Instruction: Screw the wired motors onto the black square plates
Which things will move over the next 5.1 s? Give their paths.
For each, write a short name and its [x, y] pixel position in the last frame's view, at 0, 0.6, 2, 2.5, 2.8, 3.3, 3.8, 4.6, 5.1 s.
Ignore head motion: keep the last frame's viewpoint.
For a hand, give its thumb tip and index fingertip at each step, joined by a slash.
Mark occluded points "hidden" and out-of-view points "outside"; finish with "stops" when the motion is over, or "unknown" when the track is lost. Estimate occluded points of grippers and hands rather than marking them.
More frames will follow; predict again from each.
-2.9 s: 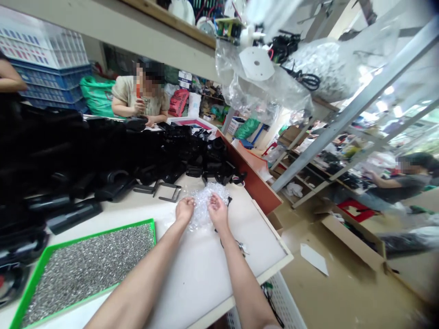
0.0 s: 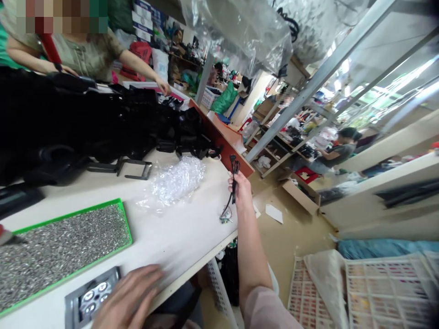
wired motor assembly with power cord: [226, 216] [175, 259] [167, 280] [159, 266] [167, 251] [168, 252] [169, 270] [166, 243] [176, 258]
left hand: [166, 289]/[172, 272] [156, 240]/[175, 233] [169, 290]/[173, 279] [165, 270]/[165, 263] [145, 245]/[152, 249] [148, 238]/[152, 246] [156, 250]/[156, 218] [141, 277]/[140, 258] [127, 284]/[126, 266]
right hand: [233, 171]/[232, 172] [237, 183]/[239, 175] [137, 275]/[139, 251] [161, 231]/[169, 205] [178, 258]/[182, 237] [186, 258]/[177, 250] [165, 279]/[159, 272] [162, 243]/[167, 230] [172, 252]/[175, 239]

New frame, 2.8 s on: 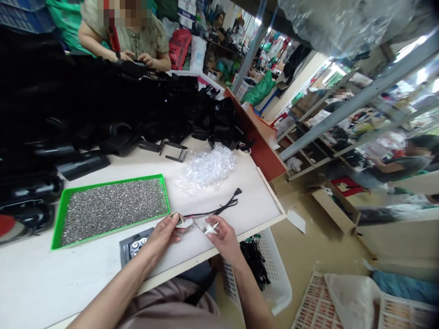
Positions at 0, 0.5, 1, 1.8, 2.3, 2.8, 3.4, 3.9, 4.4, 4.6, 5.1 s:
wired motor assembly with power cord: [195, 225] [194, 227] [196, 241] [195, 218] [202, 233] [177, 228] [143, 259] [139, 250] [141, 249] [138, 248] [146, 246]
left hand: [183, 215]/[184, 220] [185, 210]/[184, 217] [191, 220]/[190, 195] [177, 239]/[174, 225] [169, 241]/[165, 228] [171, 234]/[175, 211] [123, 273]/[114, 242] [131, 268]/[126, 241] [129, 266]/[125, 241] [126, 257]/[127, 240] [129, 252]/[129, 239]
right hand: [207, 232]/[210, 216] [210, 235]/[203, 226] [196, 247]/[190, 240] [201, 214]/[204, 205] [206, 225]/[207, 215] [174, 253]/[179, 216] [149, 262]/[143, 261] [146, 260]/[135, 255] [150, 264]/[140, 249] [143, 266]/[136, 252] [162, 241]/[164, 236]

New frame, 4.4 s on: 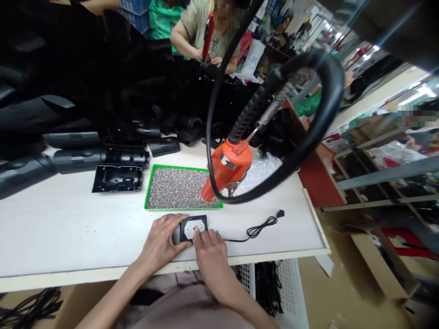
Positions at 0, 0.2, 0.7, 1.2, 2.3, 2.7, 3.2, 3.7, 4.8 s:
orange electric screwdriver: [226, 168] [226, 168] [226, 168] [226, 168] [226, 168] [226, 168] [226, 168] [226, 168] [252, 187]
left hand: [187, 239]/[187, 217] [188, 230]/[188, 217] [189, 227]/[188, 216] [189, 227]/[188, 215] [189, 228]/[189, 216] [187, 232]/[191, 214] [187, 233]/[189, 214] [186, 234]/[188, 214] [187, 197]/[184, 198]
right hand: [202, 244]/[196, 228] [198, 243]/[195, 229] [213, 228]/[213, 224] [215, 228]/[215, 217] [202, 234]/[204, 221] [195, 235]/[197, 218] [194, 233]/[192, 219] [193, 236]/[191, 227] [220, 210]/[206, 184]

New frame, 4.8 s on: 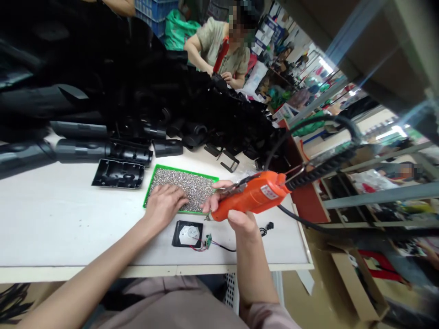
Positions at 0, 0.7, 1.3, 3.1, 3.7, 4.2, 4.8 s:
orange electric screwdriver: [250, 196] [246, 223] [252, 229] [245, 215] [251, 217] [246, 215] [243, 219]
left hand: [186, 200]/[183, 201] [182, 241]/[180, 243] [186, 242]/[183, 246] [191, 238]/[195, 224] [193, 191]/[191, 191] [178, 190]/[185, 184] [174, 241]/[178, 238]
right hand: [226, 214]/[213, 189] [229, 240]/[210, 214] [238, 249]/[217, 221] [236, 225]/[223, 200] [226, 224]/[220, 204] [222, 228]/[212, 204] [220, 241]/[203, 215]

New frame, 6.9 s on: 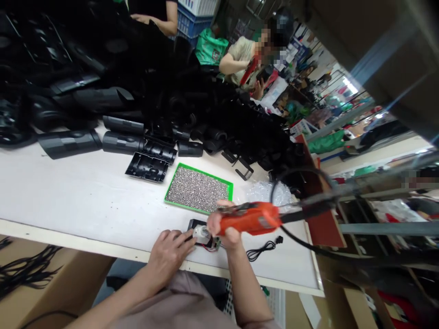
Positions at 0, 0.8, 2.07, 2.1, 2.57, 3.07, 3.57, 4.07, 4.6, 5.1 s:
orange electric screwdriver: [247, 219] [267, 217] [269, 241] [270, 242] [288, 238] [286, 237] [283, 235] [287, 246] [265, 230] [262, 228]
left hand: [190, 242]/[196, 239] [206, 192]/[204, 194] [201, 228]/[194, 242] [201, 228]/[195, 243] [196, 244]/[200, 241] [190, 242]/[201, 239] [208, 240]/[208, 236] [208, 247]/[211, 246] [196, 241]/[199, 237] [188, 241]/[199, 238]
right hand: [228, 228]/[215, 213] [245, 221]/[242, 206] [249, 248]/[233, 221] [249, 249]/[233, 221] [269, 245]/[254, 218] unknown

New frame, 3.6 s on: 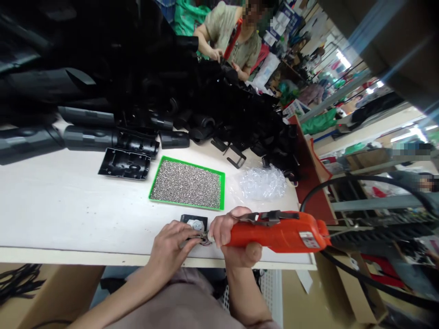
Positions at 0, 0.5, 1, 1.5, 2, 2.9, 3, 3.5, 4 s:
orange electric screwdriver: [274, 232] [278, 244] [256, 224] [252, 222] [249, 220] [272, 210] [278, 217] [250, 234] [252, 242]
left hand: [198, 237]/[199, 232] [199, 244]/[202, 242] [187, 238]/[190, 233] [179, 239]/[191, 234] [183, 237]/[191, 232] [187, 209]/[187, 206] [185, 216]/[186, 213] [185, 241]/[188, 244] [187, 244]/[189, 248]
right hand: [261, 248]/[237, 218] [260, 264]/[235, 230] [241, 234]/[231, 211] unknown

